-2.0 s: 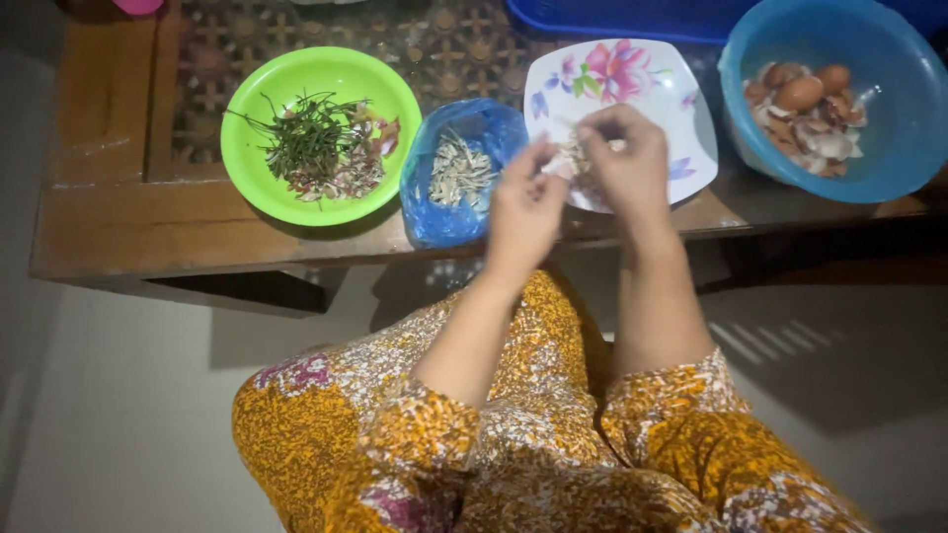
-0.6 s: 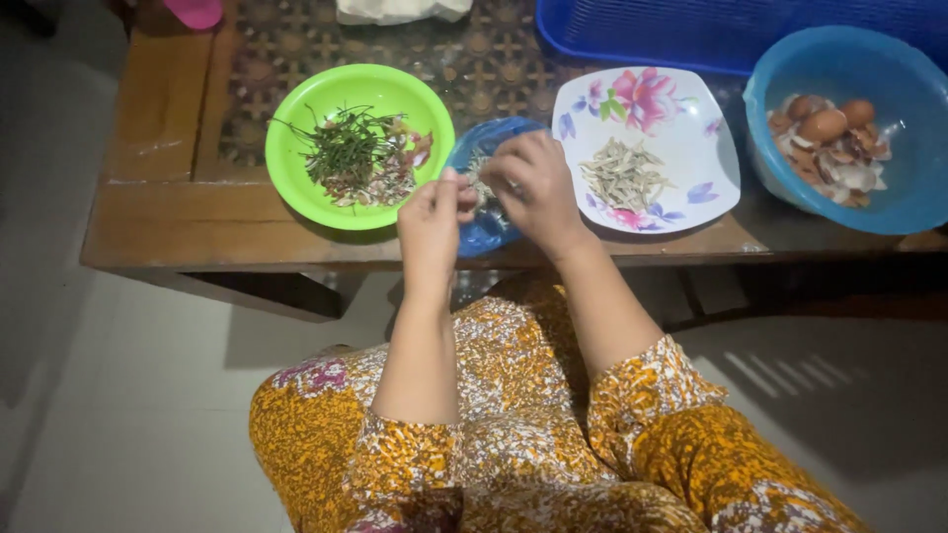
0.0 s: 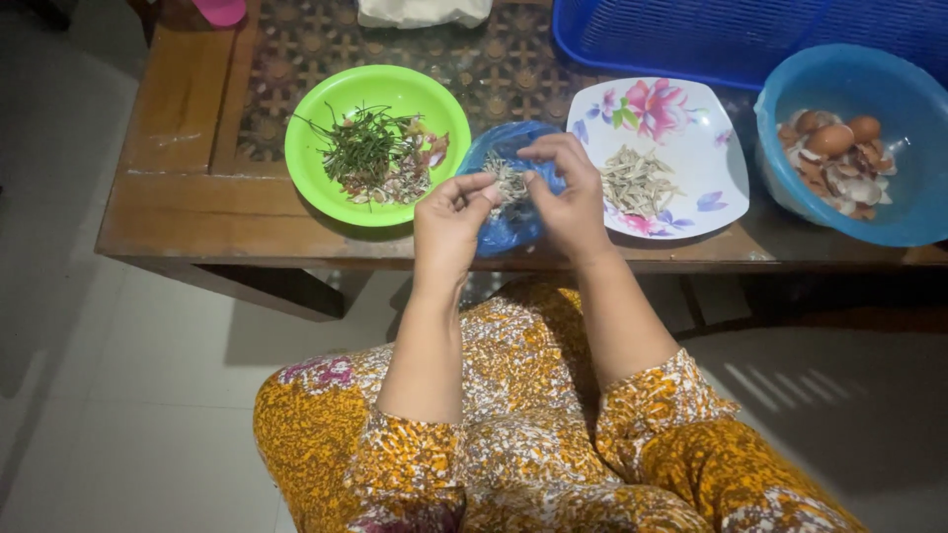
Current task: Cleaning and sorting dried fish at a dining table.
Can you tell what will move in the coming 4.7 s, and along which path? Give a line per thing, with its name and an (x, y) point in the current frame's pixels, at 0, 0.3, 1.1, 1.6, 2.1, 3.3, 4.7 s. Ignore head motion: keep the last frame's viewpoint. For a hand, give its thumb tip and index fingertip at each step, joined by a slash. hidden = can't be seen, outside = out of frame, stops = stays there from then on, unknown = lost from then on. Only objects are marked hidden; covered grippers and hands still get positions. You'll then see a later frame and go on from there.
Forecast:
small dried fish: (505, 181) (504, 182) (555, 179) hidden hidden hidden hidden
left hand: (494, 192)/(493, 179) (497, 192)/(490, 170) (557, 193)/(549, 167) (555, 187)/(551, 161) (470, 178)/(467, 152) (532, 188)/(541, 187) (497, 177)/(498, 159)
right hand: (524, 180)/(523, 162) (516, 182)/(518, 178) (562, 171)/(561, 168) (575, 171)/(574, 157) (520, 171)/(526, 167) (549, 186)/(544, 175) (541, 199)/(536, 174)

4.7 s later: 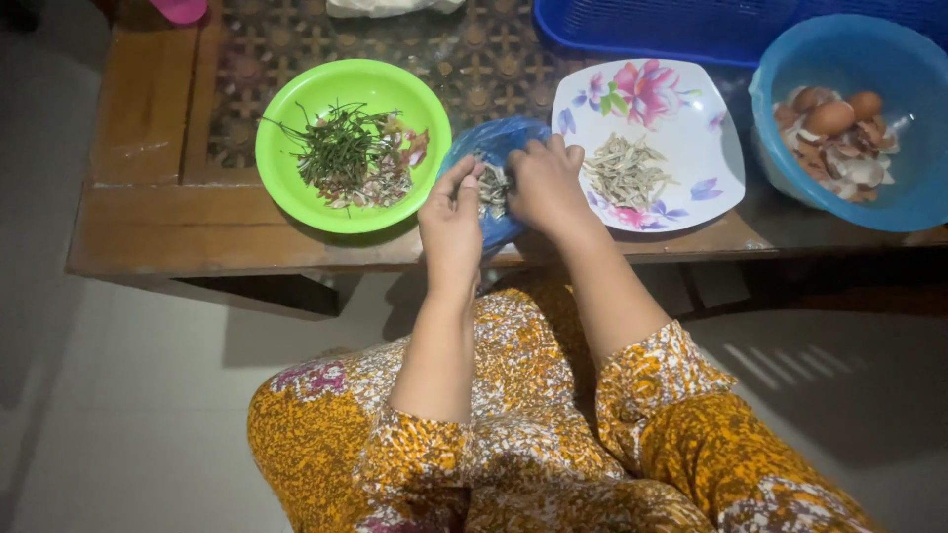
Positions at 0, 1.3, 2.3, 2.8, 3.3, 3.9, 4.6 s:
left hand: (472, 178)/(472, 159) (447, 183)/(447, 160) (433, 178)/(438, 153) (435, 182)/(443, 158) (437, 185)/(444, 163) (452, 178)/(453, 174) (457, 184)/(459, 178)
right hand: (521, 196)/(514, 170) (488, 173)/(490, 143) (479, 187)/(484, 177) (475, 184)/(480, 171) (479, 175)/(485, 172) (487, 178)/(478, 168) (483, 179)/(481, 160)

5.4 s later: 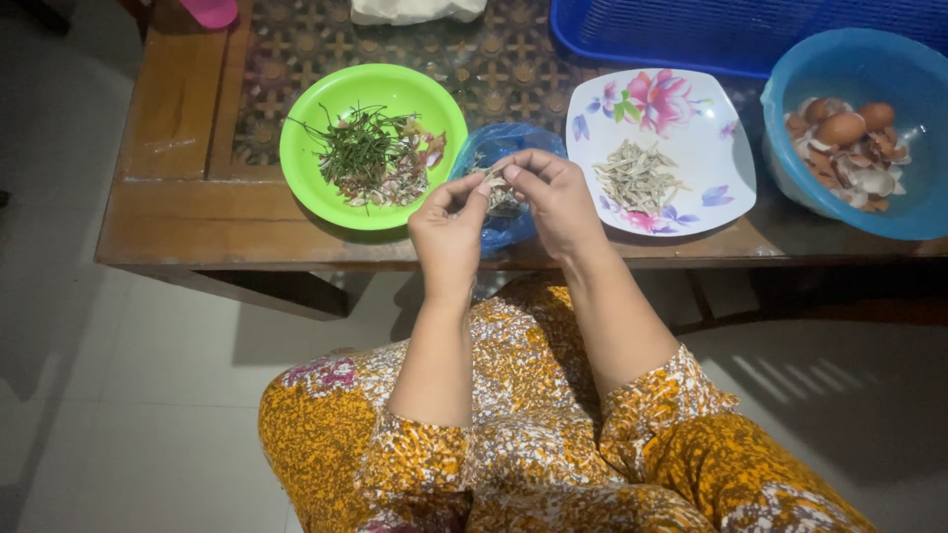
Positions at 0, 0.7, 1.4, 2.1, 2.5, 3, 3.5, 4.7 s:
small dried fish: (493, 176) (404, 179) (367, 177) (380, 173) (513, 167) (665, 163) hidden hidden
left hand: (484, 186)/(482, 174) (401, 190)/(397, 180) (365, 192)/(358, 182) (380, 190)/(371, 181) (506, 179)/(505, 170) (571, 192)/(571, 174) (450, 188)/(449, 170) (455, 188)/(458, 186)
right hand: (508, 171)/(500, 167) (408, 173)/(403, 172) (385, 178)/(383, 178) (416, 174)/(411, 140) (522, 160)/(519, 154) (664, 166)/(671, 150) (495, 190)/(505, 180) (472, 182)/(471, 181)

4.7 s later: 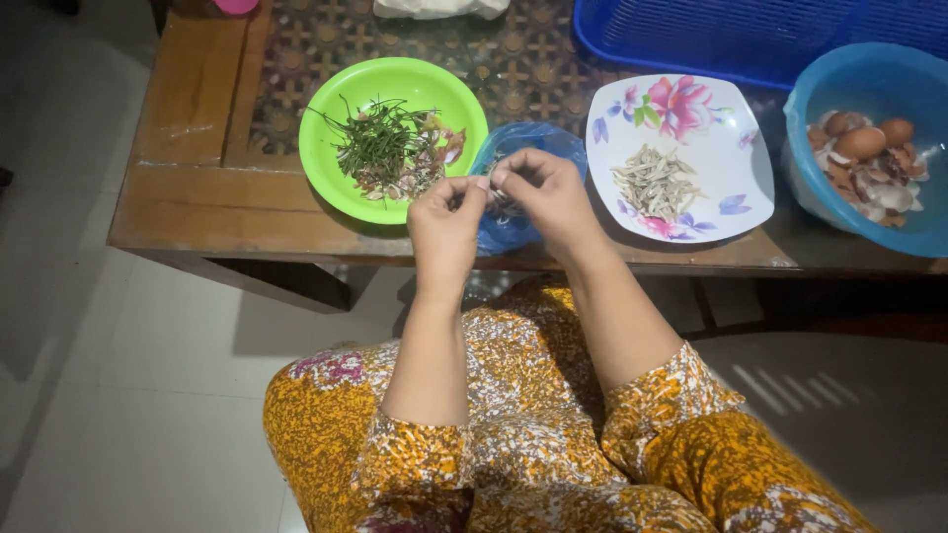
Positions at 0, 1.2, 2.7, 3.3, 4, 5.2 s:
small dried fish: (490, 176) (398, 171) (509, 159) (443, 163) (406, 171) (399, 170)
left hand: (481, 182)/(484, 180) (388, 171)/(393, 175) (496, 180)/(495, 172) (436, 169)/(434, 162) (402, 174)/(401, 168) (394, 179)/(394, 172)
right hand: (498, 177)/(497, 175) (402, 161)/(407, 161) (528, 158)/(529, 153) (454, 174)/(458, 170) (412, 167)/(413, 167) (431, 158)/(409, 161)

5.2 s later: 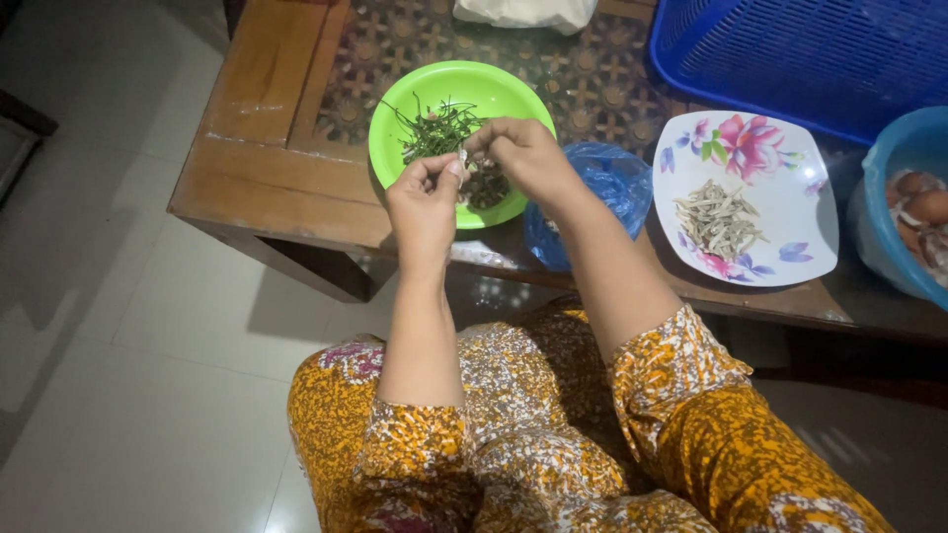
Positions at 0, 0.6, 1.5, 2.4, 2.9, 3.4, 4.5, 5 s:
small dried fish: (462, 155) (558, 154) hidden hidden hidden hidden hidden hidden
small dried fish: hidden hidden hidden (574, 161) (530, 157) (482, 155) (473, 150) (475, 153)
left hand: (456, 163)/(457, 156) (553, 157)/(553, 152) (628, 168)/(635, 159) (582, 174)/(574, 166) (529, 165)/(531, 164) (480, 162)/(482, 162) (473, 166)/(471, 164) (472, 169)/(471, 161)
right hand: (494, 148)/(472, 149) (563, 154)/(561, 155) (627, 194)/(631, 188) (586, 174)/(584, 177) (541, 170)/(535, 170) (491, 148)/(492, 148) (494, 151)/(486, 134) (478, 155)/(480, 156)

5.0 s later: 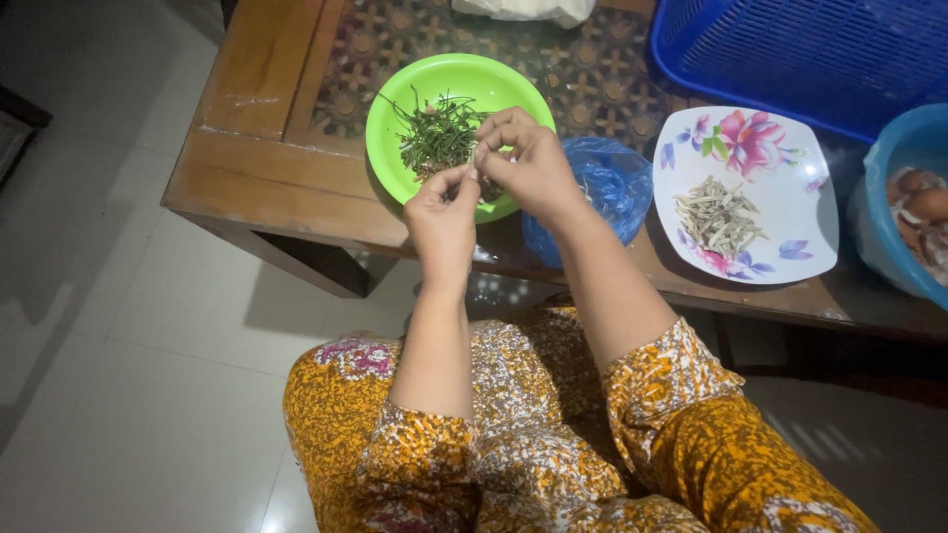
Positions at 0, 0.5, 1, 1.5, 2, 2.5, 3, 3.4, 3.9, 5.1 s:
small dried fish: (476, 157) (473, 160) (487, 154) (727, 198) hidden hidden hidden hidden hidden hidden
small dried fish: hidden hidden hidden hidden hidden (556, 161) (512, 159) (484, 149) stops
left hand: (472, 173)/(472, 165) (471, 172)/(471, 166) (482, 171)/(484, 166) (715, 210)/(711, 192) (614, 175)/(614, 157) (532, 161)/(540, 161) (502, 155)/(505, 146) (477, 157)/(482, 142) (477, 161)/(484, 154) (469, 156)/(468, 149)
right hand: (478, 159)/(481, 160) (477, 151)/(479, 152) (503, 149)/(509, 127) (743, 185)/(743, 184) (608, 177)/(616, 171) (566, 161)/(571, 155) (519, 169)/(523, 153) (502, 156)/(496, 148) (489, 154)/(493, 143) (490, 163)/(492, 156)

